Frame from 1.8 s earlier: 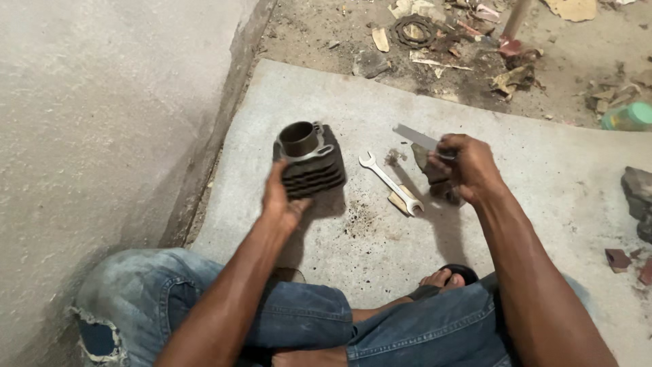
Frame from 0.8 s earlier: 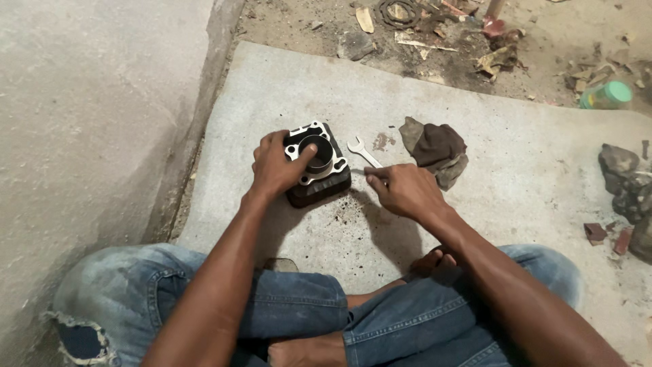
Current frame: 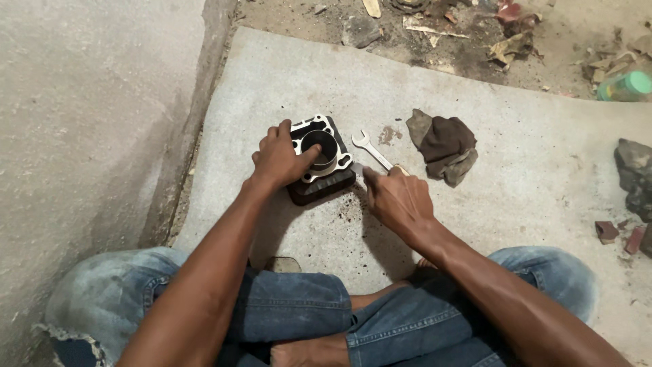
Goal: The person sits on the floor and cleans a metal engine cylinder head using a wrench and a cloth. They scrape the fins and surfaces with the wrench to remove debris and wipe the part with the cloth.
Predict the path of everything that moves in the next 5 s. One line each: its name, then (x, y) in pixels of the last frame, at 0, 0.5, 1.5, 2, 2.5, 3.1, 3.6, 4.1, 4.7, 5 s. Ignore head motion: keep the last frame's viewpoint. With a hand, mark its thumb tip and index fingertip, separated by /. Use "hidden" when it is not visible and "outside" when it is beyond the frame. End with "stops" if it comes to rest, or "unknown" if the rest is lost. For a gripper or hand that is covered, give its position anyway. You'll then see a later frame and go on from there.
flat metal scraper blade: (361, 172) (362, 190) (361, 162) (361, 166) (371, 155) (373, 152) (367, 163) (373, 160) (381, 150) (379, 154)
right hand: (372, 176)/(366, 172) (367, 196)/(369, 199) (376, 168)/(364, 163) (375, 171)/(371, 170) (386, 163)/(380, 158) (392, 161)/(380, 160) (383, 166)/(368, 164) (388, 166)/(378, 163) (401, 163)/(388, 154) (400, 165)/(387, 158)

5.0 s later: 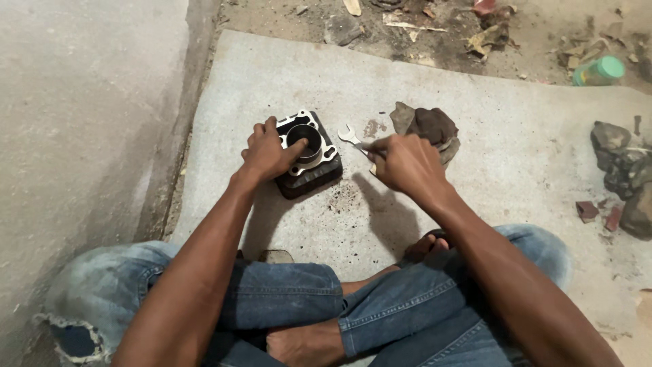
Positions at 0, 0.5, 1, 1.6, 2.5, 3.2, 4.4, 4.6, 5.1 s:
flat metal scraper blade: (366, 147) (346, 166) (353, 166) (355, 150) (357, 151) (350, 161) (355, 163) (351, 159) (349, 161)
right hand: (386, 157)/(374, 150) (351, 177)/(344, 169) (361, 177)/(357, 171) (347, 152)/(347, 147) (351, 153)/(349, 146) (353, 168)/(351, 164) (358, 169)/(354, 158) (357, 166)/(349, 158) (357, 167)/(350, 162)

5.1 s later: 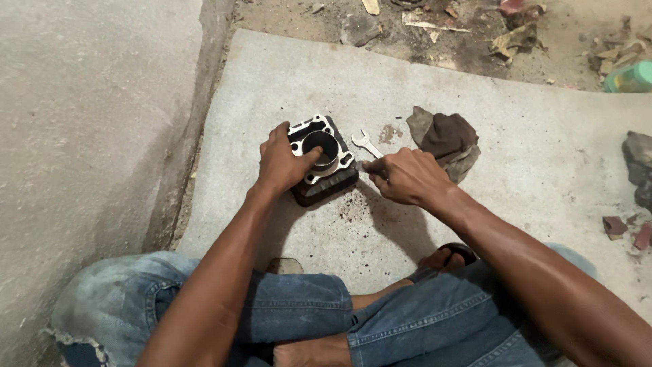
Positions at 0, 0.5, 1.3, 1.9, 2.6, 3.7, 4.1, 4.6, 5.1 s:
flat metal scraper blade: (365, 167) (362, 165) (366, 169) (363, 170) (374, 164) (379, 153) (374, 153) (369, 163) (363, 162)
left hand: (319, 153)/(283, 124) (319, 154)/(282, 125) (321, 154)/(287, 124) (320, 151)/(286, 123) (319, 152)/(284, 125) (316, 149)/(278, 124) (317, 155)/(277, 140) (322, 149)/(272, 142) (321, 154)/(276, 145)
right hand: (373, 174)/(365, 168) (376, 169)/(359, 166) (371, 179)/(370, 173) (362, 178)/(361, 174) (374, 172)/(369, 169) (383, 164)/(381, 161) (370, 162)/(369, 159) (373, 171)/(370, 165) (367, 169)/(361, 164)

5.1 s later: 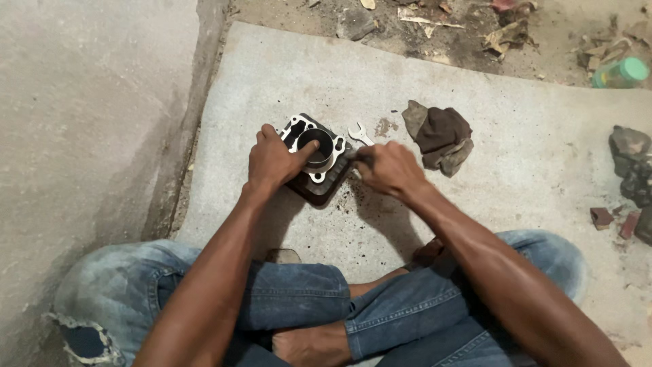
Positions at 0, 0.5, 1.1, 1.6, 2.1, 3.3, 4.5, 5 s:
finned metal engine cylinder: (318, 160) (316, 160) (314, 159) (321, 160) (329, 162) (323, 148) (332, 142) (331, 141)
flat metal scraper blade: (358, 156) (365, 155) (391, 144) (396, 137) (391, 137) (393, 113) (365, 120) (369, 108)
left hand: (317, 147)/(273, 138) (315, 148)/(272, 135) (311, 147)/(269, 133) (299, 144)/(284, 155) (303, 141)/(293, 151) (320, 186)/(318, 105) (330, 182)/(314, 110) (335, 178)/(312, 110)
right hand: (361, 163)/(356, 158) (366, 161)/(361, 159) (378, 151)/(376, 139) (394, 148)/(394, 130) (393, 148)/(393, 129) (399, 115)/(406, 96) (420, 61)/(398, 92) (427, 42)/(400, 76)

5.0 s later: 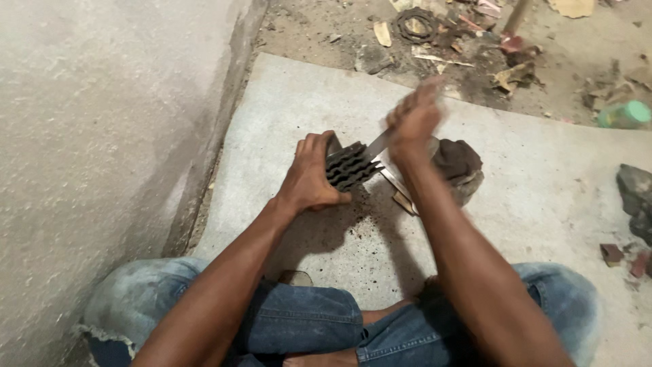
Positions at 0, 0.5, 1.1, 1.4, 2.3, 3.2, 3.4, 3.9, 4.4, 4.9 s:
finned metal engine cylinder: (347, 166) (347, 167) (342, 161) (342, 160) (340, 159) (338, 161) (334, 162) (329, 168) (332, 162) (334, 161)
flat metal scraper blade: (387, 138) (372, 140) (404, 126) (383, 150) (365, 153) (358, 156) (410, 149) (388, 221) stops
silver open-end wrench: (395, 183) (395, 183) (395, 183) (395, 183) (395, 183) (395, 183) (395, 183) (389, 182) (410, 165) (392, 147)
left hand: (351, 202)/(330, 135) (353, 201)/(326, 133) (355, 197)/(319, 130) (353, 195)/(318, 132) (360, 194)/(322, 129) (360, 192)/(317, 132) (350, 193)/(312, 128) (319, 208)/(316, 131) (332, 201)/(322, 134) (331, 198)/(326, 130)
right hand: (445, 77)/(419, 108) (419, 79)/(398, 110) (469, 77)/(441, 99) (439, 85)/(422, 109) (413, 83)/(401, 118) (410, 83)/(393, 112) (443, 91)/(421, 110) (409, 199)/(411, 196) (419, 181)/(421, 186) (413, 167)/(407, 174)

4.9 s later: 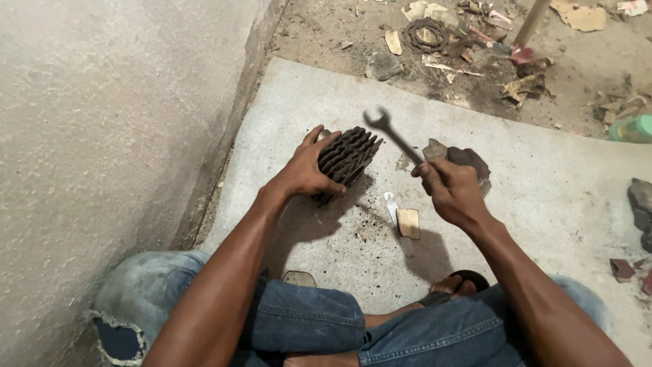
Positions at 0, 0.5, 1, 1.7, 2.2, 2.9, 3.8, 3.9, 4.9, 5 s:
silver open-end wrench: (403, 146) (392, 164) (403, 146) (397, 157) (431, 122) (434, 121) (407, 146) (415, 131) (421, 120) (416, 121)
right hand: (424, 167)/(417, 173) (414, 179)/(413, 185) (423, 164)/(417, 167) (418, 174)/(419, 176) (443, 145)/(433, 150) (443, 143)/(435, 147) (419, 161)/(422, 165) (431, 147)/(430, 146) (435, 131)/(429, 136) (427, 135)/(422, 139)

